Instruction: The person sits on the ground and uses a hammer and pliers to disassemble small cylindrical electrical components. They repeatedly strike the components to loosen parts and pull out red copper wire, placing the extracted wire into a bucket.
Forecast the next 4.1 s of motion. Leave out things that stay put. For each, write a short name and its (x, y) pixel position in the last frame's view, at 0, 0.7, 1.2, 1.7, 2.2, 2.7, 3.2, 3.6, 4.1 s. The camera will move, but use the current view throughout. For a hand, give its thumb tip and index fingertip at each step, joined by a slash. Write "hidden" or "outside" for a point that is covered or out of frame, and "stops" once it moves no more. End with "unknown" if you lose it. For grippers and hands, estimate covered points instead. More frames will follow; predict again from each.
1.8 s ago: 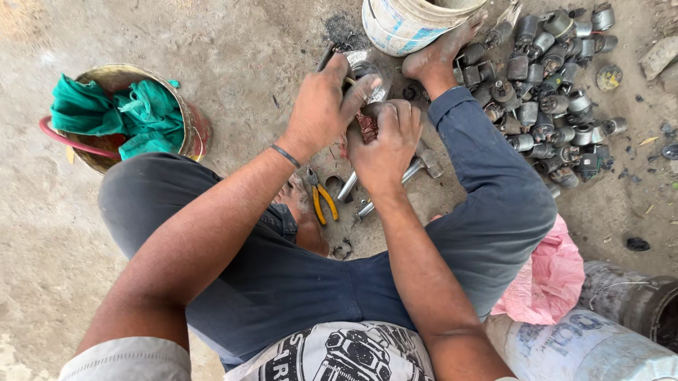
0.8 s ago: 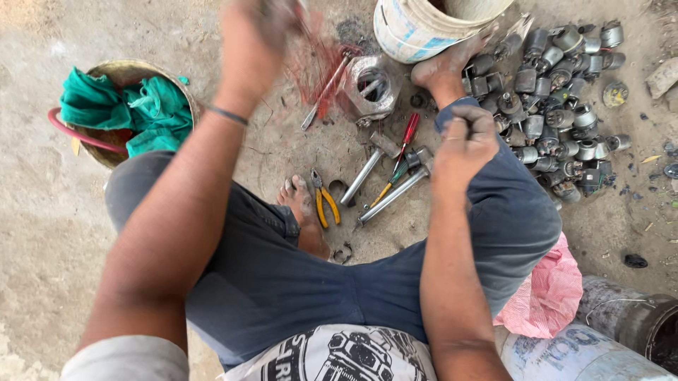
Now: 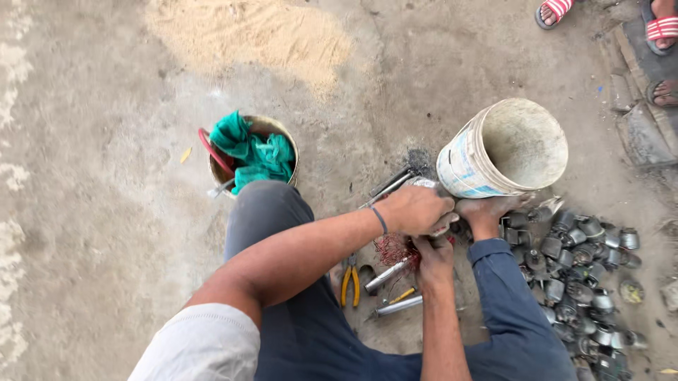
small motor core wound with red copper wire: (445, 220) (453, 151) (474, 184) (488, 194) (468, 187) (456, 197) (454, 167) (456, 195) (463, 200)
tangle of red copper wire: (393, 250) (430, 238) (427, 245) (434, 251) (432, 225) (422, 228) (433, 231) (424, 236) (435, 238)
left hand: (453, 224)/(441, 214) (469, 136)/(462, 133) (497, 174)/(470, 162) (515, 187)/(492, 169) (487, 185)/(475, 162) (470, 199)/(458, 180) (463, 149)/(442, 154) (471, 178)/(444, 174) (476, 195)/(465, 179)
right hand: (416, 235)/(419, 223) (422, 250)/(417, 238) (495, 233)/(504, 227) (482, 214)/(501, 215) (472, 207)/(473, 199) (463, 203)/(462, 199) (479, 226)/(479, 214) (447, 209)/(464, 204) (473, 210)/(476, 207)

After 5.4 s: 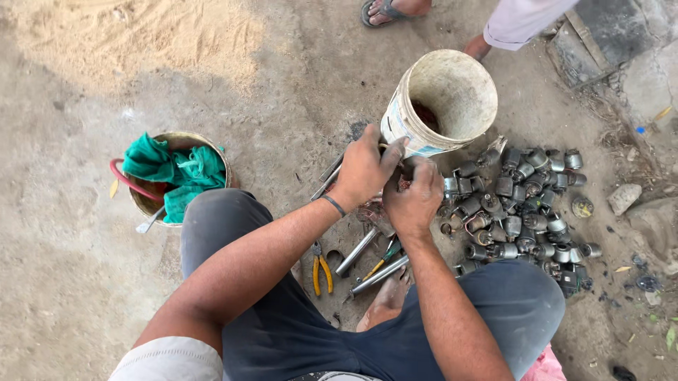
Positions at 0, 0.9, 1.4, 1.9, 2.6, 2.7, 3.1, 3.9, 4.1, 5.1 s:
small motor core wound with red copper wire: (402, 169) (383, 151) (369, 145) (384, 157) (381, 148) (379, 149) (386, 159) (384, 153) (377, 148) (386, 164)
tangle of red copper wire: (371, 212) (365, 205) (355, 215) (363, 201) (370, 199) (367, 204) (379, 213) (365, 208) (359, 201) (362, 210)
left hand: (404, 144)/(380, 141) (389, 132)/(362, 142) (375, 124)/(357, 138) (390, 141)/(369, 145) (390, 135)/(374, 125) (388, 139)/(372, 135) (392, 140)/(380, 142) (387, 133)/(370, 142) (379, 123)/(365, 137) (388, 140)/(373, 148)
right hand: (399, 168)/(410, 162) (387, 171)/(401, 160) (368, 181)/(372, 176) (381, 182)/(393, 176) (391, 171)/(394, 163) (385, 174)/(388, 171) (414, 167)/(412, 180) (388, 182)/(391, 174) (383, 182)/(383, 173) (390, 179)/(389, 168)

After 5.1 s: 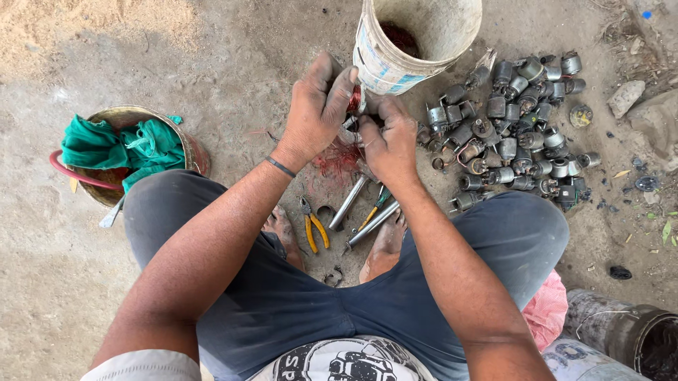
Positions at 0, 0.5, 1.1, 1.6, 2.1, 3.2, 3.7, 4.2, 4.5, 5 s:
small motor core wound with red copper wire: (355, 101) (354, 106) (323, 72) (346, 108) (338, 89) (331, 103) (306, 78) (339, 121) (359, 123) (304, 67)
tangle of red copper wire: (337, 159) (352, 162) (336, 142) (336, 161) (337, 152) (329, 154) (307, 139) (324, 156) (314, 167) (304, 139)
left hand: (351, 71)/(337, 84) (350, 79)/(343, 83) (311, 40)/(318, 60) (344, 76)/(346, 87) (335, 59)/(326, 76) (331, 83)/(329, 90) (312, 41)/(308, 72) (348, 105)/(340, 103) (369, 103)/(364, 99) (293, 25)/(297, 58)
right hand: (363, 118)/(360, 105) (399, 108)/(395, 102) (397, 108)/(395, 110) (362, 126)/(360, 118) (388, 120)/(382, 113) (368, 132)/(366, 130) (386, 124)/(379, 118) (353, 148)/(356, 133) (392, 125)/(384, 121) (374, 138)/(374, 131)

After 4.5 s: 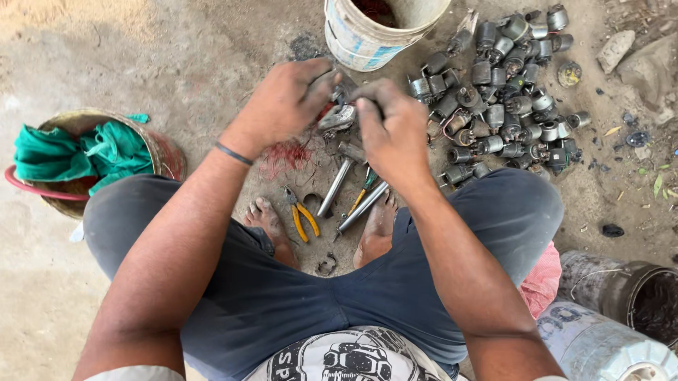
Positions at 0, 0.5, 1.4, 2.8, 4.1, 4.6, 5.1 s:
small motor core wound with red copper wire: (329, 104) (264, 46) (287, 77) (264, 58) (332, 100) (263, 38) outside
tangle of red copper wire: (286, 156) (273, 126) (272, 137) (268, 151) (297, 159) (276, 129) (259, 87)
left hand: (338, 80)/(332, 76) outside/(255, 37) (284, 41)/(271, 61) (275, 47)/(279, 60) (340, 76)/(334, 82) outside/(270, 32) outside
right hand: (364, 102)/(356, 99) (346, 119)/(346, 111) (338, 139)/(342, 105) (385, 93)/(386, 91) (361, 85)/(353, 76) (343, 119)/(346, 112) (367, 139)/(364, 126)

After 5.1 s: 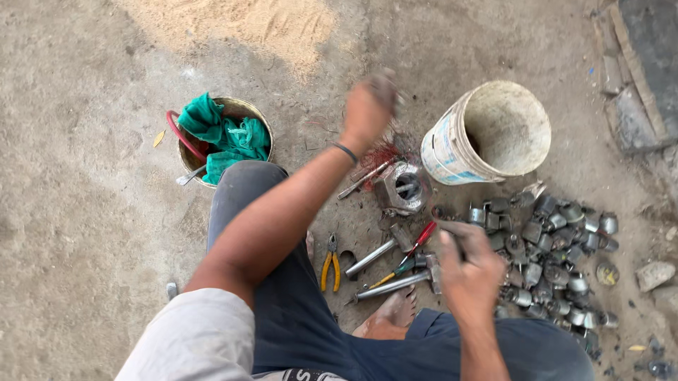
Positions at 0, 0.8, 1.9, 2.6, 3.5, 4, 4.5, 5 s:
small motor core wound with red copper wire: (390, 95) (422, 190) (398, 141) (389, 133) (424, 206) (417, 200) (400, 176) (400, 148)
tangle of red copper wire: (381, 159) (388, 221) (375, 188) (386, 197) (385, 222) (371, 226) (367, 230) (383, 208)
left hand: (391, 73)/(399, 81) (440, 165)/(428, 182) (404, 113)/(399, 129) (394, 107)/(390, 126) (443, 185)/(438, 181) (421, 199)/(416, 192) (398, 172)/(389, 176) (417, 122)/(403, 141)
right hand: (450, 236)/(452, 225) (419, 213)/(418, 210) (420, 212)/(422, 215) (474, 215)/(477, 209) (433, 213)/(428, 209) (451, 211)/(447, 201) (480, 217)/(467, 212) (473, 231)/(469, 217)

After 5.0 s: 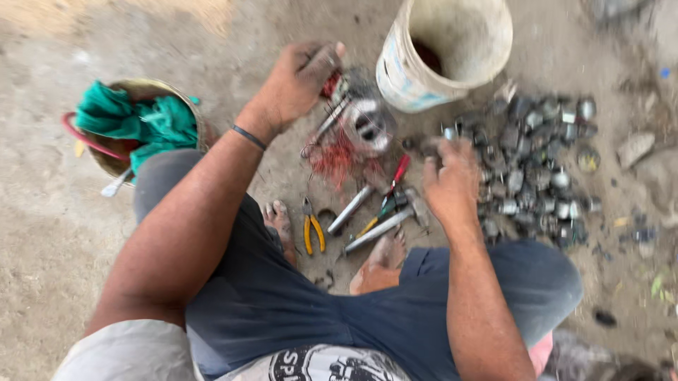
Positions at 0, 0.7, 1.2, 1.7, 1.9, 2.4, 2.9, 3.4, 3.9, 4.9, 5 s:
small motor core wound with red copper wire: (333, 85) (368, 127) (362, 123) (334, 114) (308, 43) (351, 111) (368, 135) (345, 99) (351, 111) (370, 130) (370, 123)
tangle of red copper wire: (333, 160) (349, 167) (332, 174) (319, 178) (312, 100) (330, 153) (339, 171) (334, 148) (344, 160) (337, 166) (336, 164)
left hand: (342, 47)/(335, 75) (377, 100)/(376, 103) (371, 101)/(356, 104) (347, 111)/(345, 106) (311, 17)/(311, 45) (366, 81)/(351, 99) (382, 114)/(373, 121) (355, 70)/(342, 68) (353, 84)/(342, 101) (383, 106)/(367, 106) (379, 93)/(368, 99)
right hand: (438, 157)/(430, 143) (385, 147)/(381, 139) (410, 135)/(401, 126) (428, 148)/(422, 140) (400, 179)/(395, 172) (401, 166)/(409, 140) (383, 153)/(371, 142) (390, 167)/(381, 160) (392, 156)/(398, 140) (401, 138)/(391, 124) (406, 141)/(392, 129)

